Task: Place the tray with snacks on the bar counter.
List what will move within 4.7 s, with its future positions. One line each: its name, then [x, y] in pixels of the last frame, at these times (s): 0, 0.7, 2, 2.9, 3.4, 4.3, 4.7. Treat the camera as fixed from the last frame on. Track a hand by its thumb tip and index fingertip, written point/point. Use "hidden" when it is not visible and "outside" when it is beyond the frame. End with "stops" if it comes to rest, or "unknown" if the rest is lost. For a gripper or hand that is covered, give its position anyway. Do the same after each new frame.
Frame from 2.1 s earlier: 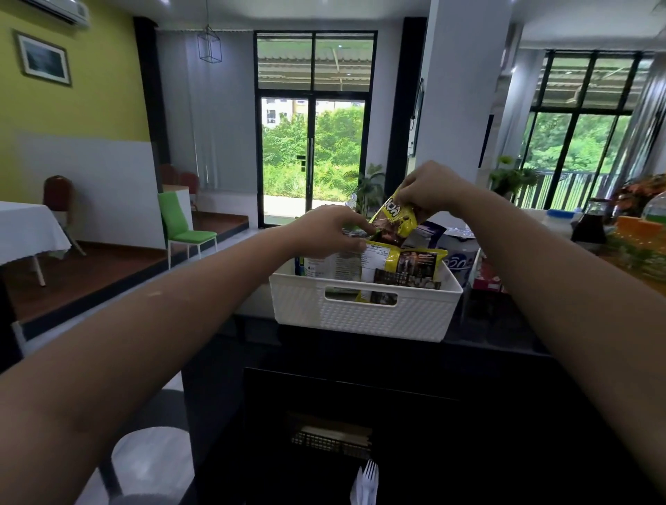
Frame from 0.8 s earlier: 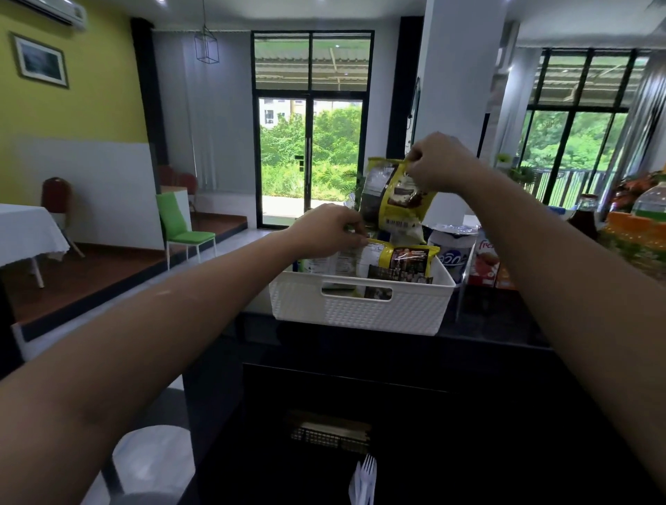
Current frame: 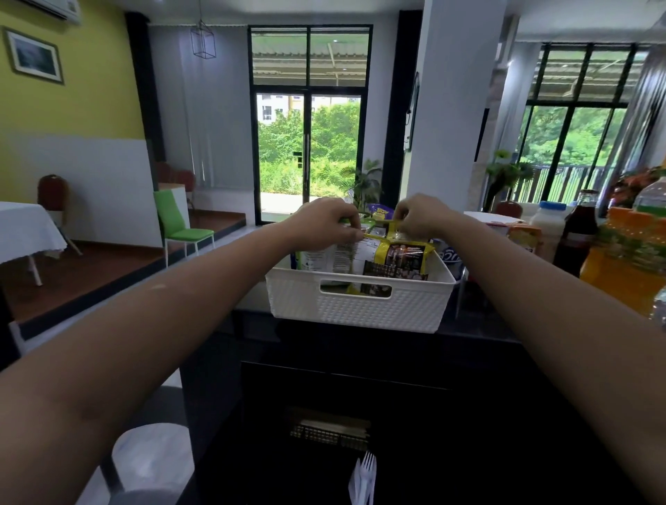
white plastic snack basket: [359, 293] [359, 293] [355, 289] [359, 290] [359, 291] [350, 269] [350, 269]
left hand: [364, 233]/[356, 232] [342, 258]/[355, 213] [333, 245]/[330, 218] [326, 256]/[330, 224] [327, 253]/[328, 223] [336, 265]/[322, 220] [425, 243]/[406, 202]
right hand: [403, 223]/[395, 222] [396, 269]/[391, 237] [400, 247]/[406, 222] [404, 221]/[402, 225] [401, 223]/[399, 218] [396, 275]/[421, 241] [508, 264]/[526, 240]

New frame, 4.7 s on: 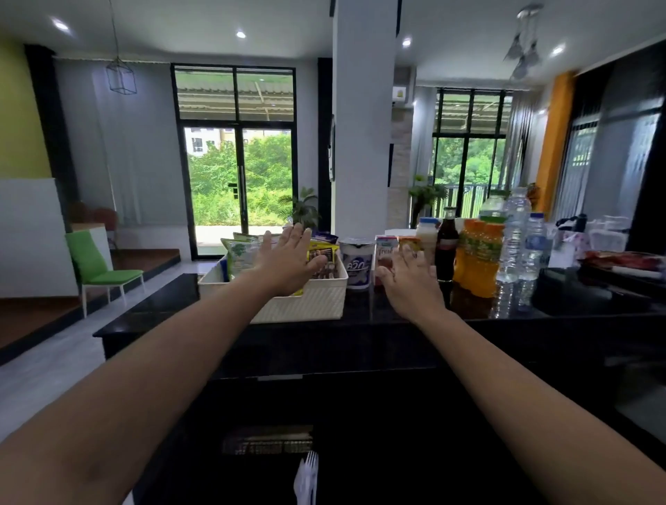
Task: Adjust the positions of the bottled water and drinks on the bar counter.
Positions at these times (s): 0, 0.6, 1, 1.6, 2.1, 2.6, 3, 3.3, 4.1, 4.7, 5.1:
small blue-label water bottle: [532, 248] [532, 248] [532, 248] [535, 248] [533, 248] [539, 248] [534, 248] [540, 247] [547, 246] stops
green-label water bottle: [492, 213] [492, 213] [492, 213] [492, 213] [492, 213] [492, 213] [492, 213] [492, 213] [492, 213] [495, 235] [493, 236]
left hand: [323, 255]/[308, 225] [532, 245]/[511, 210] [562, 229]/[552, 200] [551, 214]/[526, 209] [537, 213]/[527, 210] [537, 215]/[535, 210] [544, 196]/[538, 186] [533, 189]/[506, 192] [523, 190]/[517, 187] [511, 190]/[493, 184] [495, 196]/[494, 190]
right hand: [382, 264]/[397, 246] [579, 254]/[590, 237] [580, 262]/[582, 250] [527, 268]/[530, 253] [523, 269]/[525, 257] [527, 266]/[533, 257] [526, 267]/[530, 256] [536, 245]/[540, 236] [533, 246]/[539, 228] [546, 223]/[551, 209] [523, 190]/[515, 191]

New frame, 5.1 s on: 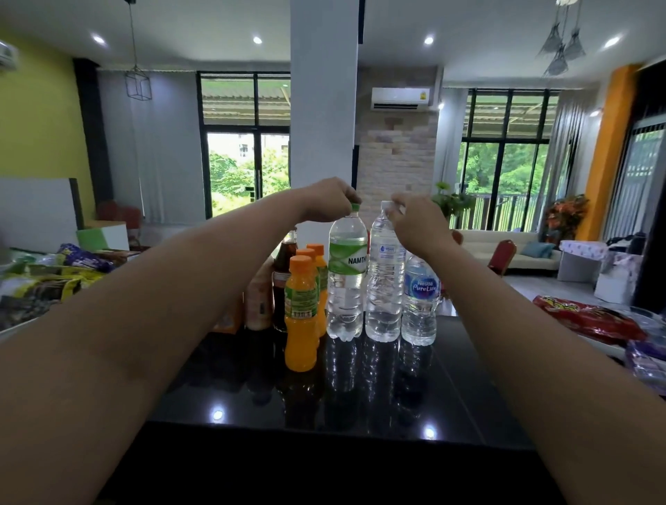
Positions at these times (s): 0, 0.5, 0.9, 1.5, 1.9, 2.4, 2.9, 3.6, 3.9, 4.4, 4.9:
tall white-capped water bottle: [385, 273] [387, 273] [387, 274] [386, 274] [380, 258] stops
orange juice bottle: [301, 313] [301, 313] [301, 313] [301, 313] [304, 311] [308, 306] [310, 306] [319, 316] stops
dark cola glass bottle: [283, 283] [283, 283] [283, 283] [283, 283] [283, 283] [283, 283] [283, 283] [292, 283] [291, 285] [285, 282] [256, 284]
blue-capped milk bottle: [259, 296] [259, 296] [259, 296] [259, 296] [259, 296] [259, 296] [259, 296] [253, 289] [253, 287] [254, 286] [221, 291]
left hand: [345, 212]/[359, 203] [369, 210]/[344, 211] [362, 211]/[352, 212] [345, 217]/[339, 201] [318, 251]/[278, 250] [306, 258]/[301, 258] [293, 254]/[302, 248] [267, 245]/[259, 229] [265, 243]/[251, 249] [255, 242]/[250, 235] [208, 251]/[199, 217]
right hand: [391, 204]/[390, 206] [393, 199]/[393, 197] [395, 201]/[392, 200] [399, 206]/[395, 194] [320, 300]/[325, 284] [284, 334]/[312, 316] [284, 335]/[315, 317] [288, 231]/[301, 217] [282, 231]/[291, 229] [289, 228]/[298, 216] [254, 261]/[284, 242]

